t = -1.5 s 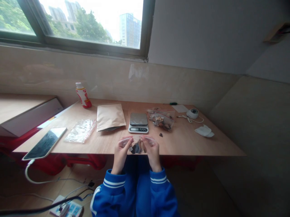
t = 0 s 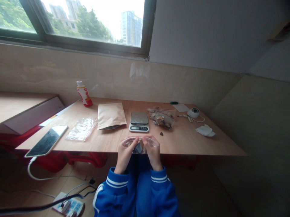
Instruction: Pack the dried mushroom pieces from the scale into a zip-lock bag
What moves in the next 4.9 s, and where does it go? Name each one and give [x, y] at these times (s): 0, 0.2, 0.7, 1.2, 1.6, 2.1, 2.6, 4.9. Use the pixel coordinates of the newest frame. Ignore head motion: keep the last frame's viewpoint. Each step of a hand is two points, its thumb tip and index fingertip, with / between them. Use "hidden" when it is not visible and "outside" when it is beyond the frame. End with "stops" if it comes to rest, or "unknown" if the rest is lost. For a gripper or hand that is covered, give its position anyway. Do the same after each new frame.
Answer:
filled clear zip-lock bag: [139, 146] [140, 146] [140, 143] [140, 137] [160, 124] [162, 119] stops
brown kraft paper pouch: [111, 116] [111, 116] [111, 116] [111, 116] [111, 116] [111, 116] [111, 116] [118, 121]
left hand: [139, 139]/[140, 139] [139, 138]/[140, 138] [140, 135]/[141, 135] [135, 125]/[138, 133] [131, 126]/[135, 128] [133, 131]/[137, 135] [117, 129]/[117, 127] [116, 123]/[117, 119]
right hand: [143, 138]/[143, 139] [144, 137]/[143, 138] [142, 134]/[140, 135] [151, 126]/[143, 130] [173, 116]/[167, 122] [173, 114]/[170, 117] [176, 121]/[175, 119] [117, 127]/[113, 126]

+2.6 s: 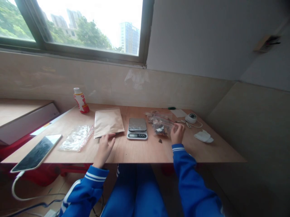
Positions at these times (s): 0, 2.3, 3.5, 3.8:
brown kraft paper pouch: [109, 122] [115, 129] [116, 127] [117, 127]
left hand: [115, 138]/[115, 135] [114, 132]/[114, 127] [111, 127]/[110, 125] [111, 127]/[110, 125]
right hand: [174, 127]/[173, 125] [114, 136]/[110, 134] [139, 123]/[138, 123] [139, 125]/[139, 123]

